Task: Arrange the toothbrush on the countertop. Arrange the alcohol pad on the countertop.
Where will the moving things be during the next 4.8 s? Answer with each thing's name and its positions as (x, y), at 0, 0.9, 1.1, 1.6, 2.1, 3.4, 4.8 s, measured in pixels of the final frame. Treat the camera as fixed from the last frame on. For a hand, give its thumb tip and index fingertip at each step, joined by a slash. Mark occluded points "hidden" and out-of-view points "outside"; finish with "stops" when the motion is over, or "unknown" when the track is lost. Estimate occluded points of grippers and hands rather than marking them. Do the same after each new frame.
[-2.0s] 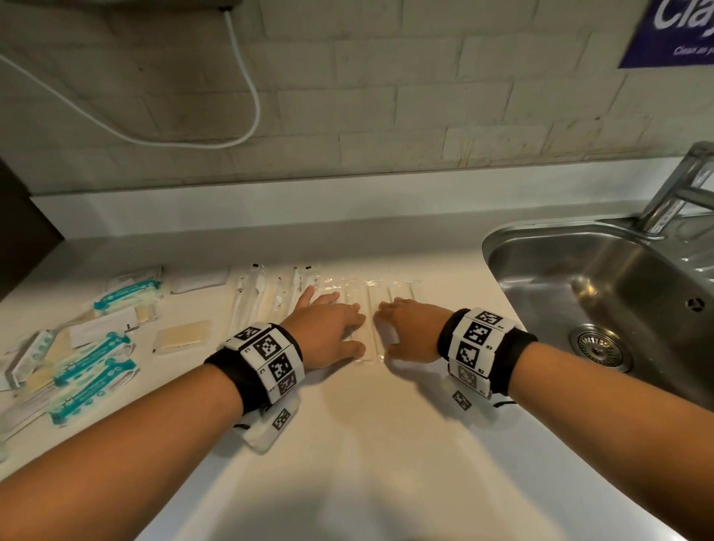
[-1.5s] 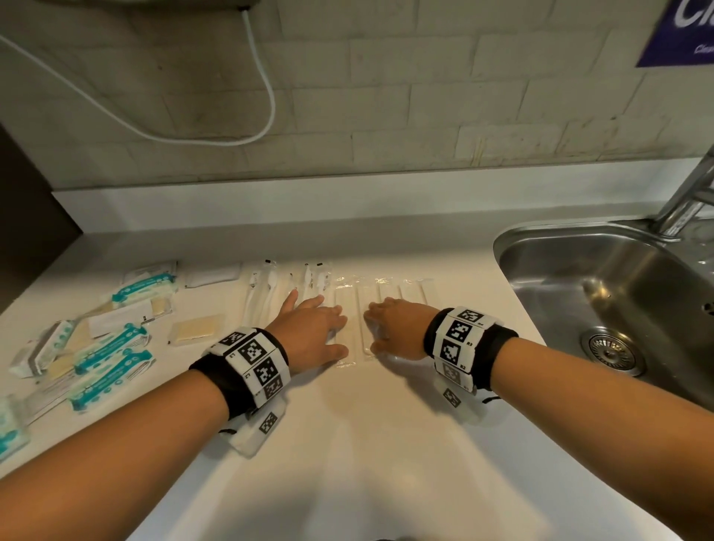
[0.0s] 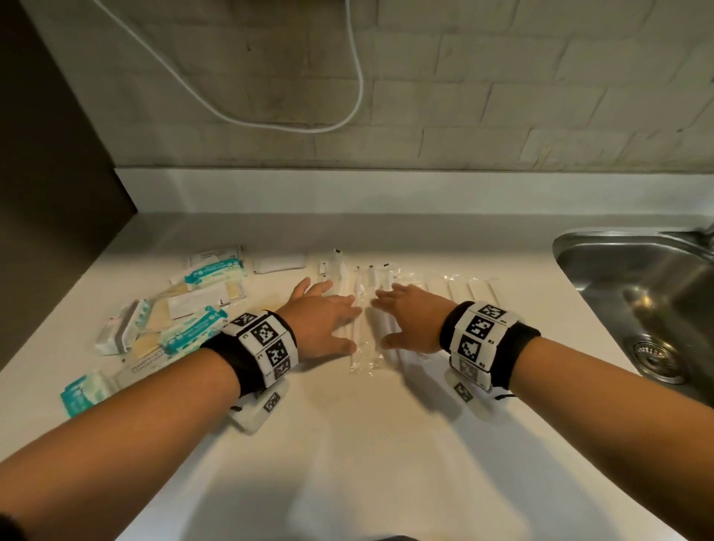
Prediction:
wrapped white toothbrush: (337, 273) (328, 298) (326, 300) (324, 308) (324, 312) hidden hidden
stack of white alcohol pads: (216, 257) (216, 257) (216, 257) (216, 257) (216, 257) (225, 254) (206, 355)
left hand: (361, 343)/(364, 303) (341, 319)/(341, 285) (316, 306)/(320, 285) (313, 325)/(312, 297) (315, 331)/(313, 303) (214, 254)/(215, 249) (203, 369)/(221, 341)
right hand: (376, 339)/(369, 296) (363, 336)/(356, 301) (337, 327)/(332, 296) (320, 338)/(321, 298) (324, 339)/(320, 298) (287, 290)/(289, 269) (235, 331)/(218, 325)

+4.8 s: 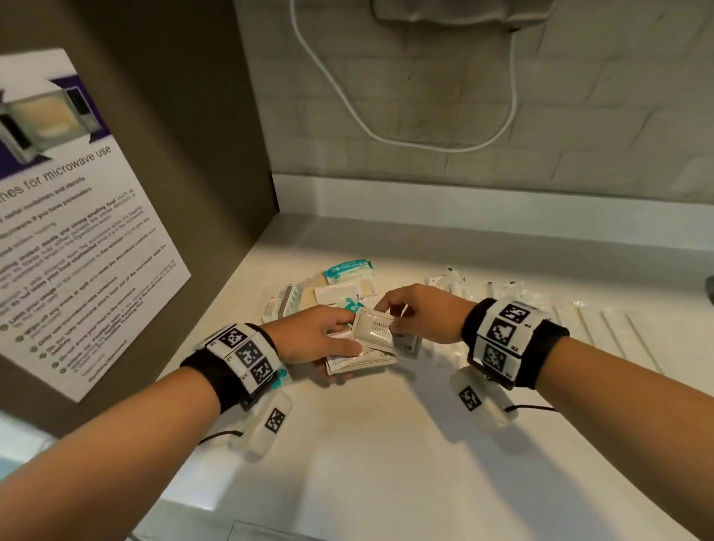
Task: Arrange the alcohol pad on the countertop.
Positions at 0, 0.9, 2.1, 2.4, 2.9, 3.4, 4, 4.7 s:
stack of white alcohol pads: (366, 340) (304, 361) (281, 286) (284, 281) (294, 281) (293, 278) (327, 269) (300, 265)
left hand: (363, 352)/(372, 331) (293, 365)/(317, 332) (273, 292)/(283, 267) (276, 286)/(286, 262) (283, 286)/(296, 261) (283, 283)/(293, 251) (318, 264)/(322, 246) (293, 261)/(296, 245)
right hand: (389, 324)/(373, 316) (313, 343)/(336, 340) (289, 387)/(291, 358) (316, 348)/(302, 332) (316, 347)/(306, 322) (332, 338)/(320, 317) (351, 293)/(365, 257) (322, 301)/(334, 296)

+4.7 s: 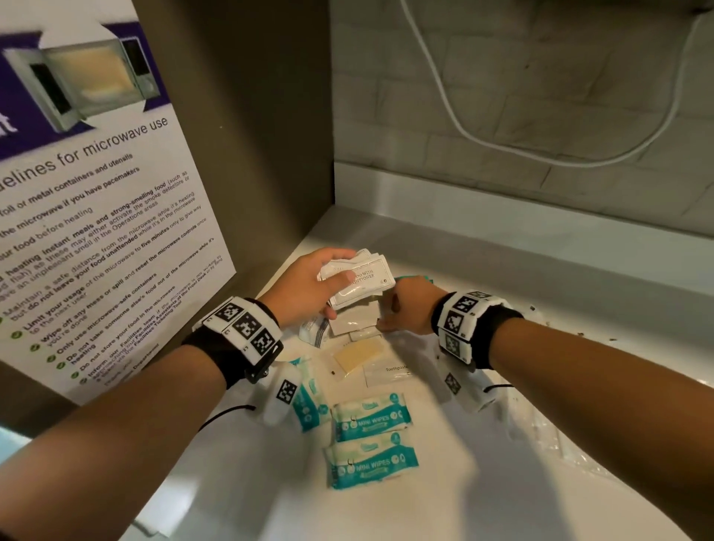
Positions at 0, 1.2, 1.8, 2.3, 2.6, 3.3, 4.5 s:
stack of white alcohol pads: (358, 279) (378, 287) (422, 303) (505, 466) (511, 475) (502, 482) (491, 361)
left hand: (352, 274)/(357, 255) (372, 286)/(378, 265) (414, 304)/(434, 291) (514, 516)/(528, 465) (506, 520)/(505, 477) (493, 507)/(494, 483) (481, 374)/(475, 337)
right hand: (375, 322)/(390, 318) (407, 340)/(412, 301) (458, 357)/(469, 329) (524, 515)/(517, 471) (539, 524)/(537, 452) (542, 517)/(538, 493) (521, 395)/(529, 371)

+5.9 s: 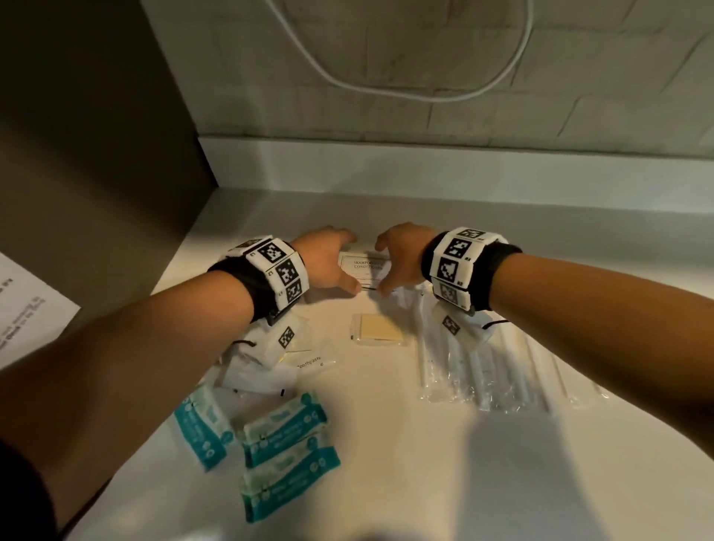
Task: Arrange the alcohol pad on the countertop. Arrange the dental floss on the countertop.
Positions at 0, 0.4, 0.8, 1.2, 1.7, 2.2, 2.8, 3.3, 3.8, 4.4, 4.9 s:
white dental floss packets: (259, 377) (259, 377) (259, 377) (259, 377) (259, 377) (267, 366) (247, 326) (231, 307) (208, 288) (210, 276) (216, 285)
white dental floss packet: (312, 361) (312, 361) (312, 361) (312, 361) (312, 361) (299, 358) (278, 352) (253, 365) (246, 360) (254, 352) (261, 345)
left hand: (361, 288)/(352, 235) (348, 293)/(351, 268) (346, 295)/(348, 273) (346, 299)/(354, 256) (269, 320)/(282, 315) (257, 380)/(266, 360) (237, 326)/(258, 332) (221, 316)/(237, 303) (192, 290)/(212, 275) (191, 278)/(207, 267) (198, 289)/(214, 277)
right hand: (373, 293)/(382, 258) (379, 298)/(380, 274) (378, 295)/(380, 274) (376, 298)/(377, 270) (333, 327)/(328, 315) (327, 373)/(316, 340) (311, 346)/(302, 338) (274, 323)/(282, 300) (265, 359)/(265, 349) (297, 291)/(312, 289) (274, 326)/(277, 316)

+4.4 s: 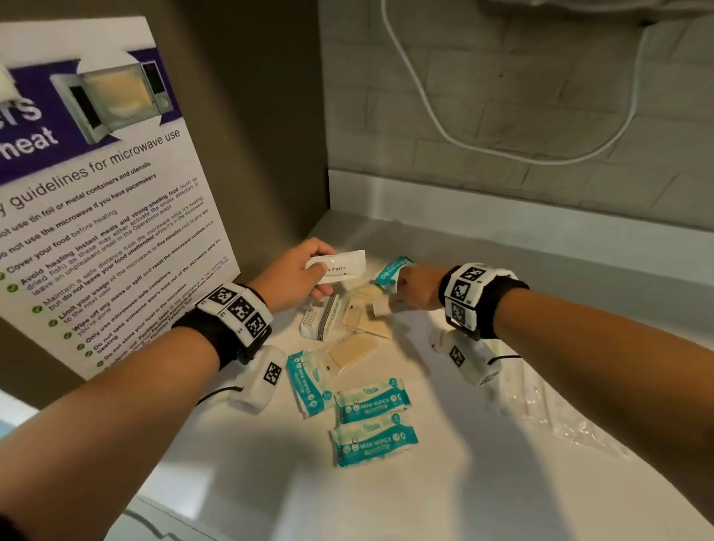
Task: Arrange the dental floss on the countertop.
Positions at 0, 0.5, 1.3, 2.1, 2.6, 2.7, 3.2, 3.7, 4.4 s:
white dental floss packets: (337, 267) (339, 275) (338, 275) (337, 274) (326, 274) (325, 273) (330, 277) (368, 280) (367, 298)
white dental floss packet: (356, 334) (361, 331) (372, 324) (357, 325) (358, 328) (365, 325) (403, 285) (388, 267) (374, 297)
left hand: (324, 265)/(336, 260) (326, 275)/(339, 268) (326, 275)/(338, 267) (326, 273)/(338, 266) (315, 272)/(328, 265) (314, 272)/(326, 265) (317, 276)/(329, 268) (340, 278)/(358, 271) (357, 293)/(362, 286)
right hand: (394, 296)/(404, 298) (372, 319)/(373, 313) (388, 328)/(392, 315) (371, 320)/(390, 307) (368, 330)/(383, 318) (380, 327)/(386, 313) (413, 292)/(412, 281) (398, 284)/(397, 285) (384, 300)/(381, 299)

